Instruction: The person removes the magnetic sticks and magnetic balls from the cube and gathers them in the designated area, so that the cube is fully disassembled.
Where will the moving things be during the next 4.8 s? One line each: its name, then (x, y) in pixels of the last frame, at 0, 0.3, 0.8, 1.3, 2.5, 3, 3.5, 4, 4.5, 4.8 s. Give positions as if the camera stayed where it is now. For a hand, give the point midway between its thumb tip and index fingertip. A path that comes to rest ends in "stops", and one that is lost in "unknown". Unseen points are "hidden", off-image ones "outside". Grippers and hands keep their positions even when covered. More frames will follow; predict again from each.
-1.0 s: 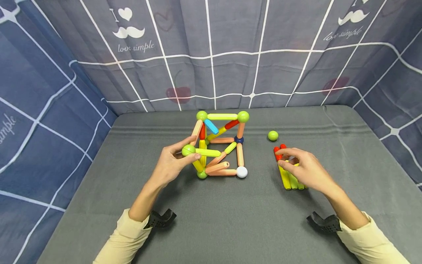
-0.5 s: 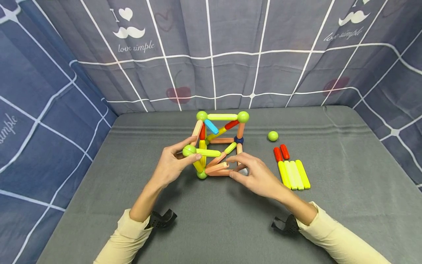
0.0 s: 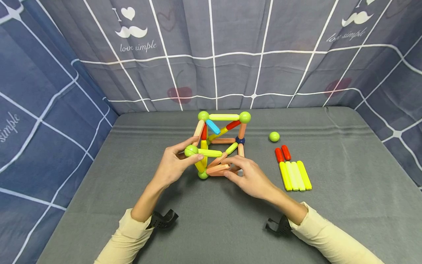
long peach magnetic stick: (218, 169) (218, 169) (221, 170) (225, 169) (259, 167) (259, 166) (260, 166) (268, 167) (260, 162) (256, 160)
right hand: (220, 170) (220, 169) (224, 172) (231, 172) (263, 168) (263, 167) (263, 164) (272, 168) (260, 162) (252, 160)

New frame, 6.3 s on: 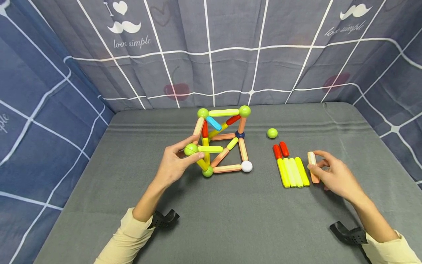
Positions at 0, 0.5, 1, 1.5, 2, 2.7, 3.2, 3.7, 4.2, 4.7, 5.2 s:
long light-green magnetic stick: (210, 149) (210, 149) (210, 149) (210, 149) (210, 149) (218, 153) (224, 156) (249, 157) (284, 163) (318, 166) (316, 171)
green magnetic ball: (191, 150) (191, 150) (191, 150) (192, 150) (195, 152) (201, 151) stops
right hand: (312, 160) (307, 166) (307, 167) (282, 158) (226, 157) (212, 155) (217, 160) (244, 155) (278, 156) (313, 159) (311, 163)

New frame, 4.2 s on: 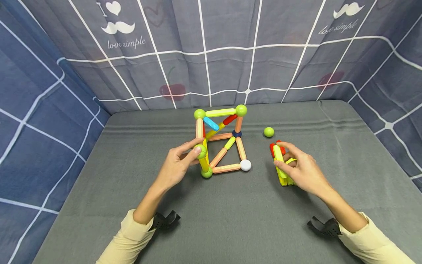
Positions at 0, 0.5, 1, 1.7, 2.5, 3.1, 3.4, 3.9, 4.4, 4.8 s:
long light-green magnetic stick: (280, 161) (314, 163) (312, 169) stops
short blue magnetic stick: (211, 123) (211, 123) (211, 123) (211, 123) (211, 123) (211, 124) (210, 124) (210, 124) (211, 126) (221, 132)
right hand: (275, 155) (309, 157) (307, 161) (312, 160) (267, 140) (211, 125) (206, 123) (207, 124) (208, 124) (217, 128)

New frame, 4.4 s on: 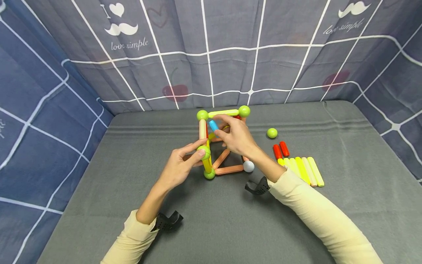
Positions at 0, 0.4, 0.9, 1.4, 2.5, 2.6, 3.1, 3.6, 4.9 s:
magnetic stick-and-ball cube: (223, 143) (223, 143) (223, 143) (223, 143) (223, 143) (223, 143) (223, 143) (223, 143) (222, 152)
short blue magnetic stick: (214, 127) (224, 133) (245, 140) (279, 146) (291, 148) stops
green magnetic ball: (204, 152) (203, 152) (204, 152) (204, 152) (204, 153) (204, 153) (204, 152) (203, 152) (214, 171)
long yellow magnetic stick: (207, 165) (207, 165) (207, 165) (207, 165) (207, 165) (207, 165) (207, 165) (207, 165) (217, 182)
left hand: (204, 147) (204, 147) (204, 147) (205, 147) (204, 147) (204, 147) (204, 147) (205, 147) (192, 135)
right hand: (211, 125) (220, 130) (242, 138) (277, 144) (289, 145) (289, 145) (292, 145) (286, 146) (249, 168)

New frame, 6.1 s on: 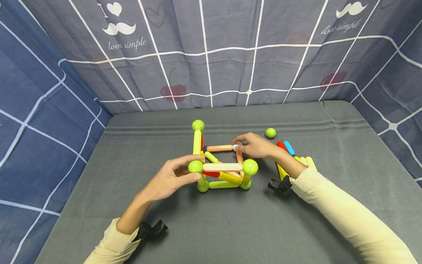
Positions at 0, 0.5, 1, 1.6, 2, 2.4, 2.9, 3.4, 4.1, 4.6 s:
green magnetic ball: (250, 167) (250, 167) (250, 165) (249, 164) (250, 164) (250, 165) (257, 156) (278, 125) (283, 130) (283, 129)
right hand: (232, 147) (245, 152) (242, 169) (243, 168) (242, 169) (242, 169) (250, 159) (275, 123) (281, 128) (282, 124)

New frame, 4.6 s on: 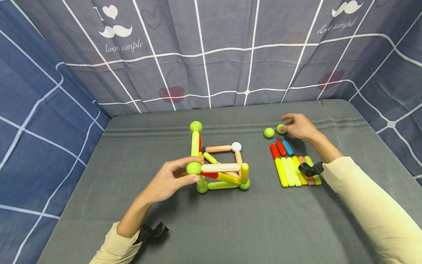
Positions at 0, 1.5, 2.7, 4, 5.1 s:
long yellow magnetic stick: (245, 173) (259, 168) (320, 169) stops
right hand: (281, 124) (253, 170) (316, 161) (259, 166) (221, 174)

